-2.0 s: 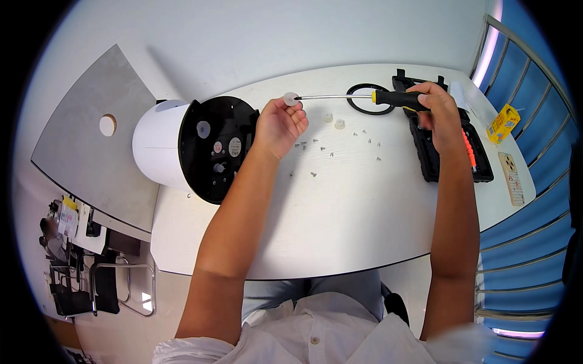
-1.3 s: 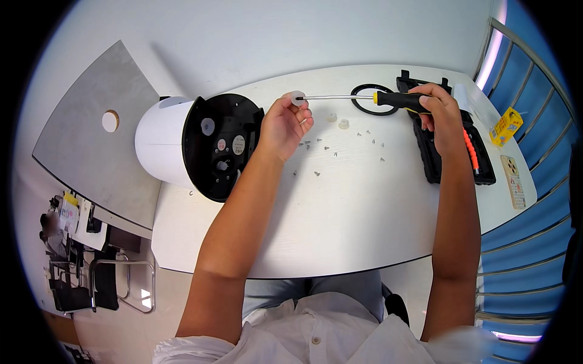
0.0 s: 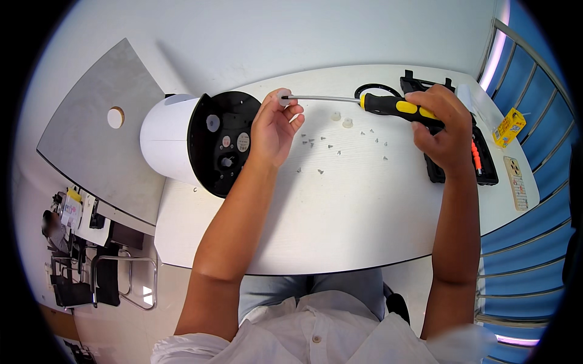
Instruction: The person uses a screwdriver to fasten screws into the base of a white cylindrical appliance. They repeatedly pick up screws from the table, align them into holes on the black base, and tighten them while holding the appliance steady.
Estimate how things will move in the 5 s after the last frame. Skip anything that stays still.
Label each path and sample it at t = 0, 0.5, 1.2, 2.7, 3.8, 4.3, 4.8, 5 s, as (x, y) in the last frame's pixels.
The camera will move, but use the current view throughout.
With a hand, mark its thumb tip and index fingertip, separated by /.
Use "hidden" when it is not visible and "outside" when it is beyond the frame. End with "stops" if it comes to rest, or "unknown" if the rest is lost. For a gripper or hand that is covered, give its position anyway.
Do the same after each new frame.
black and yellow screwdriver: (363, 101) (355, 106) (354, 103) (317, 173) (310, 186) (308, 181) (311, 181) (306, 188)
white cylindrical appliance with black base: (197, 141) (197, 141) (197, 141) (210, 134) (208, 140) stops
translucent suction cup foot: (284, 97) (283, 102) (254, 103) (228, 162) (227, 171) stops
left hand: (275, 96)/(287, 94) (274, 100)/(287, 98) (264, 134)/(297, 136) (203, 83)/(210, 87) (197, 92)/(204, 99) stops
right hand: (417, 126)/(412, 99) (405, 129)/(401, 102) (405, 122)/(405, 96) (359, 186)/(361, 165) (355, 207)/(361, 189) (351, 210)/(364, 162) (356, 213)/(372, 165) (349, 221)/(368, 183)

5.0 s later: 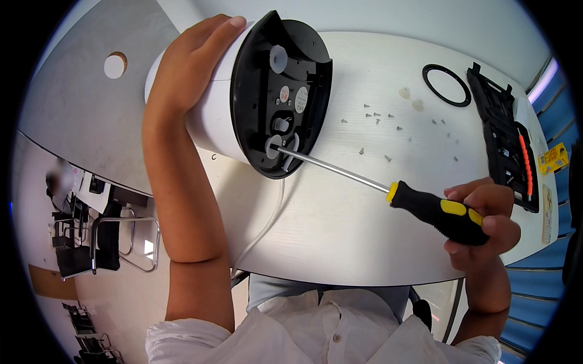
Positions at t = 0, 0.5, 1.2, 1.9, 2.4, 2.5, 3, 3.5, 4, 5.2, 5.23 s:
black and yellow screwdriver: (393, 193) (394, 187) (394, 177) (395, 188) (396, 183) (397, 180) (397, 181) (397, 180) (393, 185) (395, 180) (395, 180)
right hand: (437, 247)/(484, 216) (448, 228)/(488, 204) (444, 220)/(466, 176) (445, 255)/(472, 204) (448, 227)/(489, 206) (451, 238)/(483, 203) (443, 213)/(478, 206) (435, 215)/(473, 192) (428, 227)/(452, 190) (461, 220)/(459, 187) (457, 221)/(459, 186)

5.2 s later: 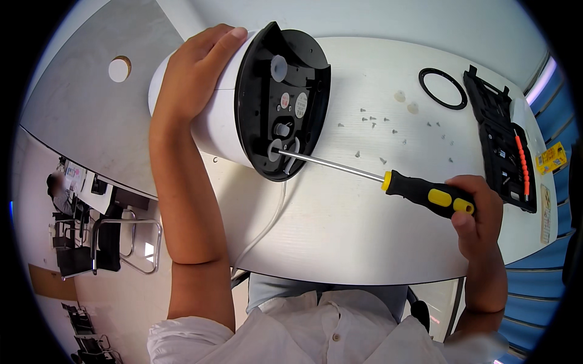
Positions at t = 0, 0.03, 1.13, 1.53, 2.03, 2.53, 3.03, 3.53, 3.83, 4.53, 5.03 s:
right hand: (451, 218)/(451, 186) (448, 219)/(451, 186) (426, 233)/(451, 195) (420, 238)/(449, 195) (426, 224)/(446, 197) (441, 205)/(434, 184) (422, 233)/(446, 194) (418, 232)/(444, 197) (423, 227)/(444, 191) (423, 214)/(441, 185) (433, 206)/(430, 186)

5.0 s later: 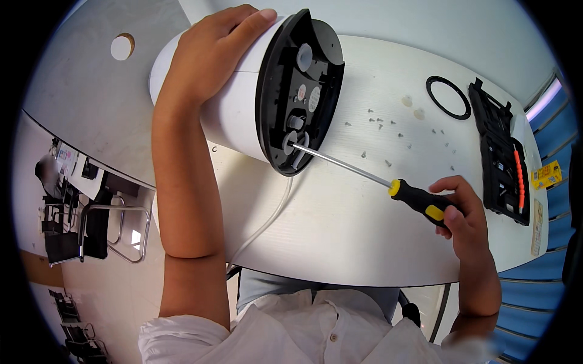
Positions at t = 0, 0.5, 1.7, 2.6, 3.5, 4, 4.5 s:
black and yellow screwdriver: (394, 187) (400, 199) (399, 196) (403, 192) (389, 200) (454, 200) (436, 231)
translucent suction cup foot: (290, 143) (291, 144) (298, 144) (298, 144) (290, 143) (350, 135) (344, 214)
left hand: (267, 15)/(266, 27) (269, 16)/(263, 28) (272, 22)/(261, 28) (274, 20)/(262, 28) (271, 17)/(259, 29) (283, 16)/(270, 35) (282, 18)/(274, 19)
right hand: (440, 213)/(436, 192) (437, 252)/(462, 209) (433, 241)/(464, 215) (438, 238)/(464, 200) (446, 231)/(431, 224) (500, 236)/(486, 221) (469, 245)/(461, 219)

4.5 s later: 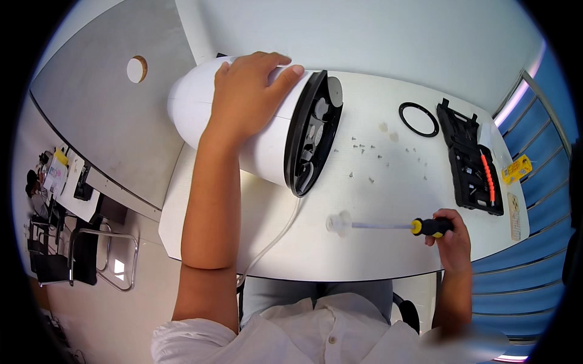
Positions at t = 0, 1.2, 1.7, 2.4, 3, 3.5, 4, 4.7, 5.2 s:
black and yellow screwdriver: (416, 227) (441, 221) (444, 218) (446, 213) (397, 251) (392, 221) (386, 215) (402, 213) (390, 225)
translucent suction cup foot: (339, 223) (408, 233) (417, 238) (313, 193) (307, 228) (321, 180) (318, 178) (295, 177) (306, 175)
left hand: (297, 69)/(285, 66) (430, 264)/(454, 239) (436, 270)/(461, 245) (298, 216)/(311, 174) (270, 257)/(258, 224) (279, 188)/(255, 147) (291, 193)/(279, 156) (280, 183)/(292, 170) (297, 185)/(293, 157)
right hand: (445, 232)/(435, 214) (450, 230)/(453, 208) (440, 229)/(447, 207) (479, 244)/(498, 212) (422, 271)/(443, 251) (412, 257)/(434, 234) (409, 252)/(429, 228) (428, 246)/(443, 218) (423, 239)/(427, 220)

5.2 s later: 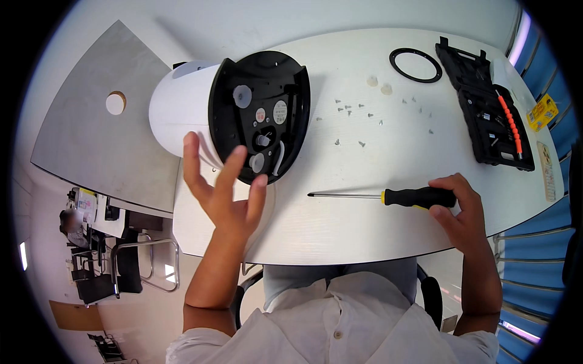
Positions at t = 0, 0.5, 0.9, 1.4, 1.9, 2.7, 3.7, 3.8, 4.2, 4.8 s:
black and yellow screwdriver: (383, 197) (375, 178) (419, 161) stops
white cylindrical appliance with black base: (227, 116) (228, 116) (229, 112) (229, 117) (226, 117) (226, 116) (223, 117) (223, 117) (202, 124) (202, 124)
translucent suction cup foot: (257, 163) (257, 163) (257, 163) (260, 156) (261, 155) (263, 155) (264, 159) (264, 159) (293, 173) (322, 254)
left hand: (256, 170)/(237, 145) (209, 60)/(220, 57) (220, 51)/(227, 63) (227, 53)/(218, 77) (221, 54)/(218, 82) (223, 54)/(219, 80) (221, 54)/(219, 83) (222, 54)/(220, 83) (212, 75)/(204, 44) (336, 227)/(325, 216)
right hand: (430, 210)/(434, 186) (416, 197)/(415, 174) (302, 174)/(310, 164) (274, 166)/(284, 155) (284, 169)/(292, 159) (283, 158)/(285, 147) (282, 159)/(289, 156) (285, 160)/(290, 156) (315, 168)/(316, 172) (372, 197)/(364, 177)

